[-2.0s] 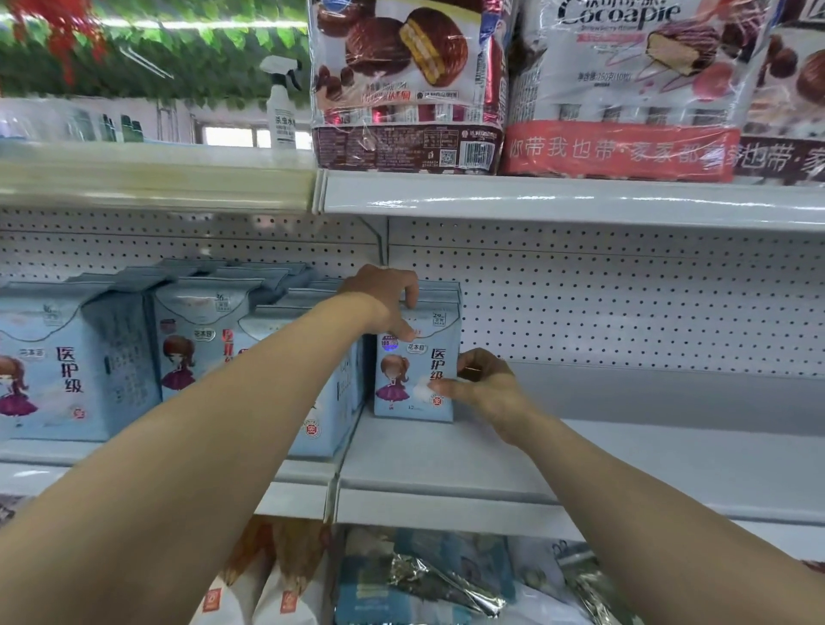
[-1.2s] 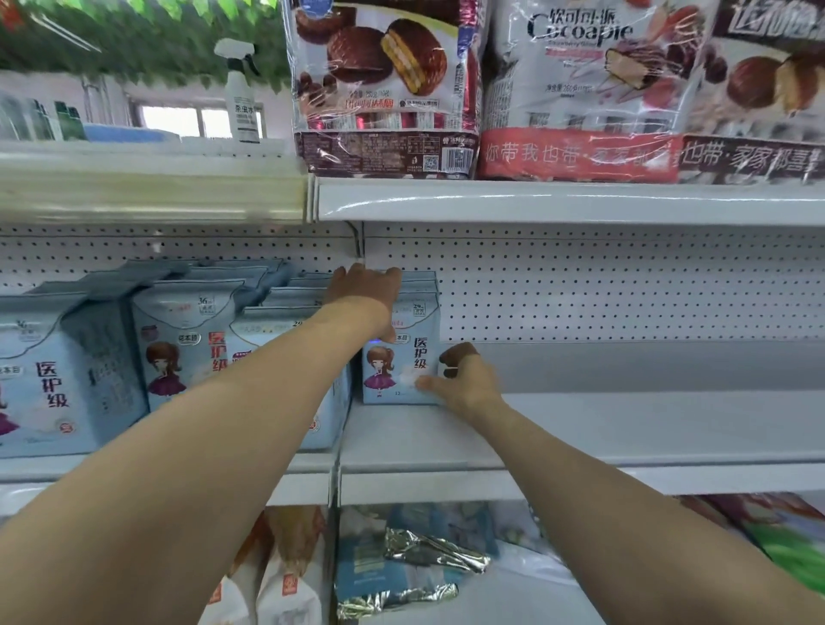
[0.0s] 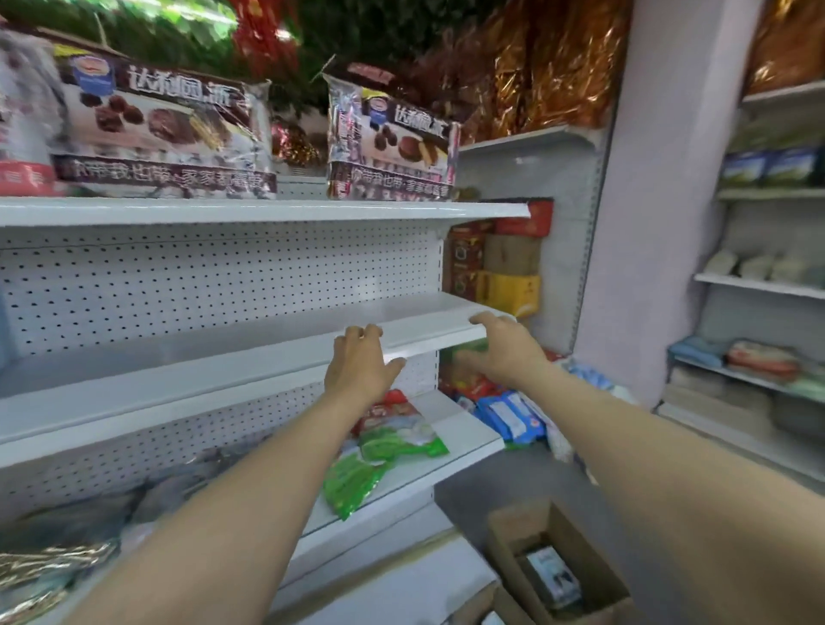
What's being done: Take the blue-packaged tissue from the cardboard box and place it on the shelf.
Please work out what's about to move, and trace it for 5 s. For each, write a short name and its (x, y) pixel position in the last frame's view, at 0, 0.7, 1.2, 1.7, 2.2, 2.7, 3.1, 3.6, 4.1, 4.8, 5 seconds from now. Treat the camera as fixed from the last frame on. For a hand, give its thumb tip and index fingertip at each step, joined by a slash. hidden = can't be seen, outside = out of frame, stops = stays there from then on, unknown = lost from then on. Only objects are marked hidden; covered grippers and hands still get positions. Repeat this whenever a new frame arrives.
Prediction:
pair of large blue tissue packs with cartoon girl: (553, 576) (553, 576) (553, 576) (553, 576) (553, 576) (551, 573) (540, 588) (551, 579) (571, 523) (589, 447) (584, 430)
left hand: (402, 355)/(377, 327) (540, 363)/(524, 351) (561, 391)/(545, 381) (565, 442)/(550, 440) (552, 536)/(543, 543) (535, 567)/(532, 579) (531, 567)/(525, 573) (527, 545)/(538, 559) (547, 484)/(556, 510) (590, 428)/(586, 451) (596, 424)/(588, 444)
right hand: (457, 353)/(474, 319) (590, 364)/(606, 350) (603, 397)/(611, 387) (604, 445)/(603, 442) (568, 531)/(573, 539) (552, 561)/(558, 565) (549, 566)/(550, 578) (558, 548)/(554, 559) (578, 488)/(589, 517) (617, 436)/(619, 443) (622, 422)/(623, 425)

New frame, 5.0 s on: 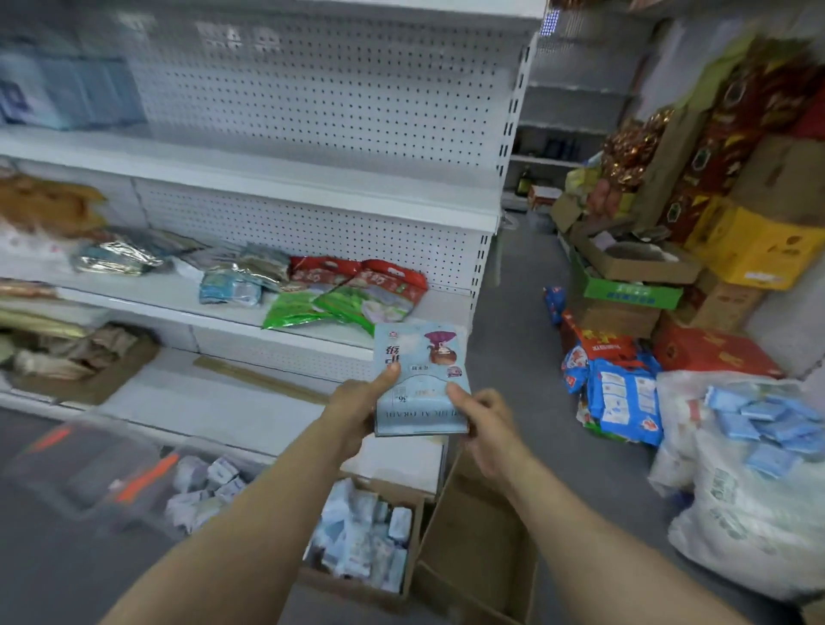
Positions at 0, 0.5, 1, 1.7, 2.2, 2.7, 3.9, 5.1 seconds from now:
pair of large blue tissue packs with cartoon girl: (420, 378) (198, 304) (9, 211) outside outside outside outside outside
left hand: (402, 370)/(401, 392) (112, 287)/(128, 284) outside outside outside outside outside outside
right hand: (440, 392)/(464, 405) (228, 273)/(246, 277) (22, 215)/(30, 224) outside/(21, 122) outside outside outside outside

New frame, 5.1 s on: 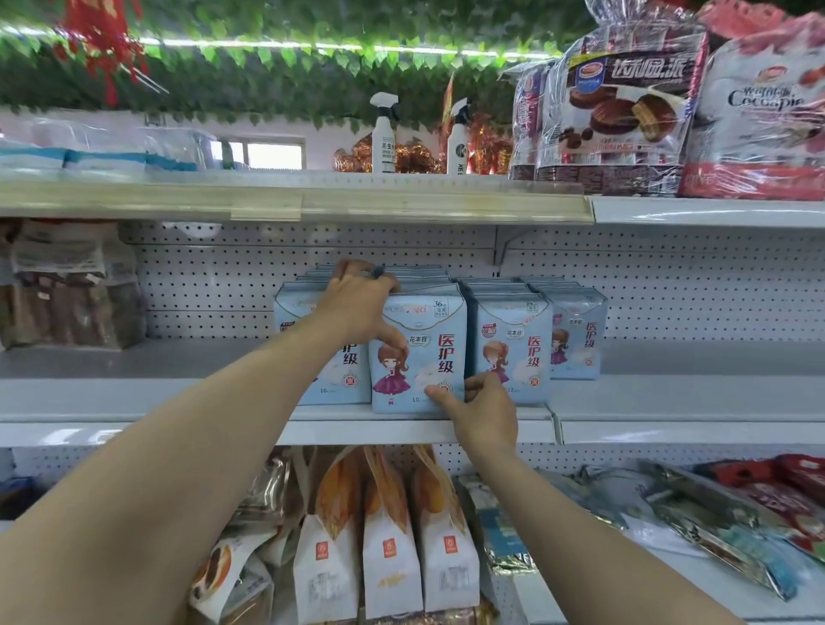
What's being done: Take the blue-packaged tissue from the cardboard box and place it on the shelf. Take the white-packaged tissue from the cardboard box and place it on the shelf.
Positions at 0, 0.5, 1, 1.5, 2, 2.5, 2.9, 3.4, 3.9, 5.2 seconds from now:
left hand: (412, 351)/(396, 287) (410, 345)/(397, 284) (410, 344)/(400, 283) (409, 343)/(397, 280) (448, 337)/(425, 268) (739, 380)/(694, 312) outside outside outside outside
right hand: (429, 384)/(466, 386) (427, 376)/(465, 387) (429, 377)/(465, 387) (434, 374)/(465, 385) (497, 371)/(525, 354) outside outside outside outside outside

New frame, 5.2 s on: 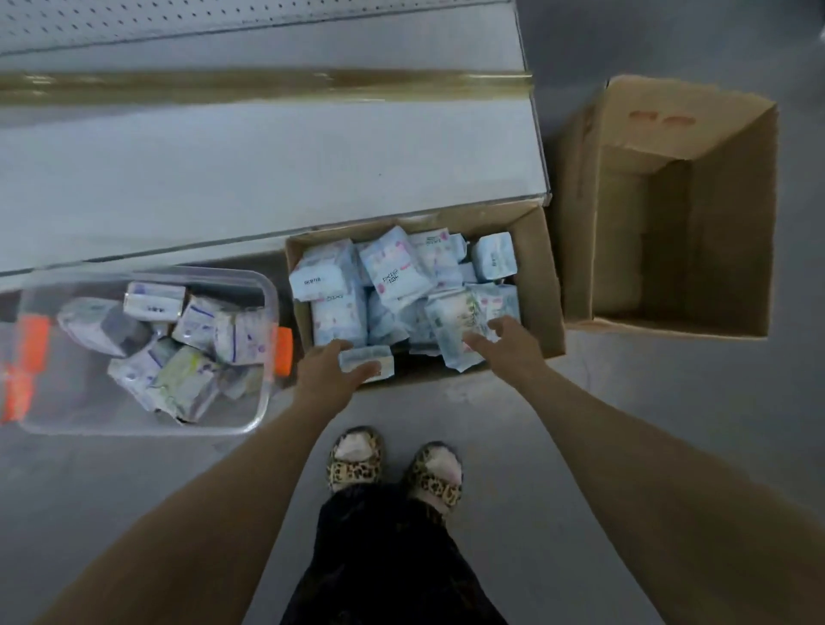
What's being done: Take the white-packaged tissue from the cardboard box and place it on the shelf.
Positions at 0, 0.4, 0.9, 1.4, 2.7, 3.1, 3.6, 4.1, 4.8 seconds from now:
pale tissue pack with pink cartoon and leaf print: (367, 362) (367, 363) (375, 361) (363, 341) hidden hidden hidden hidden hidden
left hand: (382, 365)/(351, 350) (382, 375)/(359, 347) (372, 364)/(359, 348) (337, 330)/(341, 334) unknown
right hand: (464, 331)/(490, 326) (444, 338)/(477, 330) (431, 339)/(445, 334) (429, 339)/(438, 330) unknown

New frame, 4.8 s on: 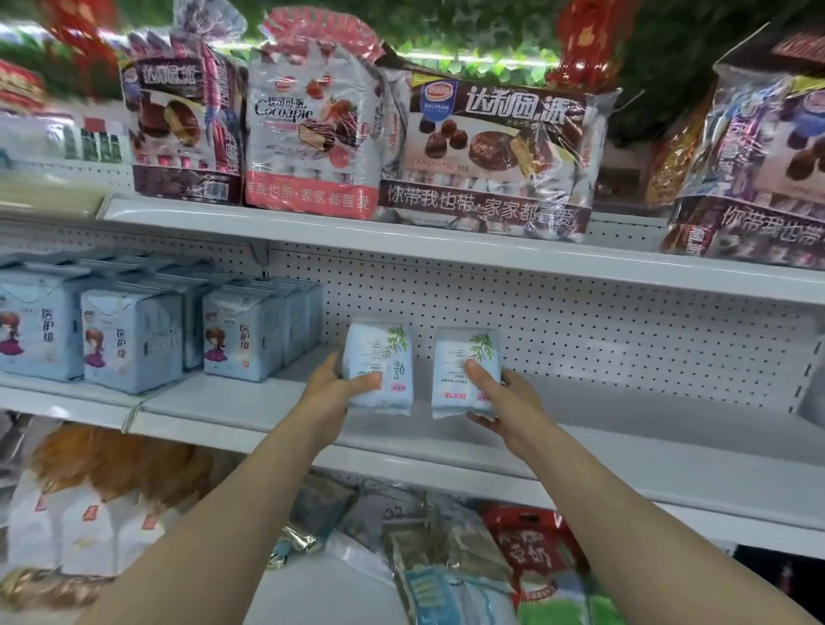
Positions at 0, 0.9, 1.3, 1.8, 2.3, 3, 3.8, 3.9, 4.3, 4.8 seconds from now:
pale tissue pack with pink cartoon and leaf print: (379, 367) (337, 361) (339, 371) (346, 359) (334, 360) (338, 364) (349, 346) (348, 346) (344, 346) (339, 350)
pale tissue pack with pink cartoon and leaf print: (465, 372) (416, 356) (422, 364) (430, 362) (430, 363) (422, 365) (431, 358) (433, 356) (429, 348) (419, 371)
left hand: (386, 382)/(370, 358) (336, 351)/(332, 342) (330, 350)/(335, 355) (329, 338)/(341, 346) (339, 369)/(307, 365) (344, 376)/(322, 345) (342, 338)/(329, 345) (342, 338)/(328, 345) (339, 343)/(327, 339) (334, 348)/(316, 344)
right hand: (467, 364)/(471, 371) (414, 348)/(424, 357) (419, 357)/(431, 363) (426, 354)/(437, 363) (426, 356)/(435, 364) (420, 357)/(427, 363) (417, 375)/(433, 364) (423, 371)/(438, 362) (421, 363)/(437, 355) (429, 369)/(469, 347)

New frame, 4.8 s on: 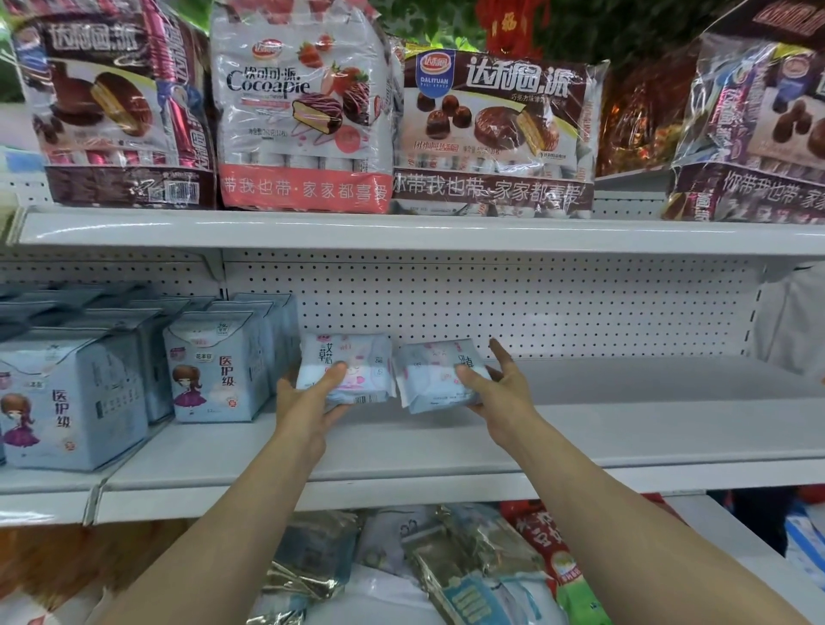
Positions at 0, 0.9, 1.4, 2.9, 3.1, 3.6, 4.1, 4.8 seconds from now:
pale tissue pack with pink cartoon and leaf print: (347, 367) (368, 366) (364, 365) (341, 347) (342, 346) (337, 347) (339, 348) hidden
pale tissue pack with pink cartoon and leaf print: (440, 375) (459, 354) (459, 347) (416, 332) (410, 335) (396, 339) (396, 338) (333, 359)
left hand: (345, 366)/(315, 365) (359, 359)/(347, 364) (361, 365)/(338, 351) (333, 343)/(316, 326) (330, 342)/(313, 324) (329, 342)/(310, 328) (339, 336)/(304, 309) (329, 336)/(325, 320)
right hand: (455, 372)/(486, 342) (463, 354)/(478, 345) (466, 349)/(464, 353) (423, 333)/(427, 337) (417, 335)/(426, 337) (406, 335)/(412, 337) (407, 334)/(411, 337) (339, 352)/(353, 335)

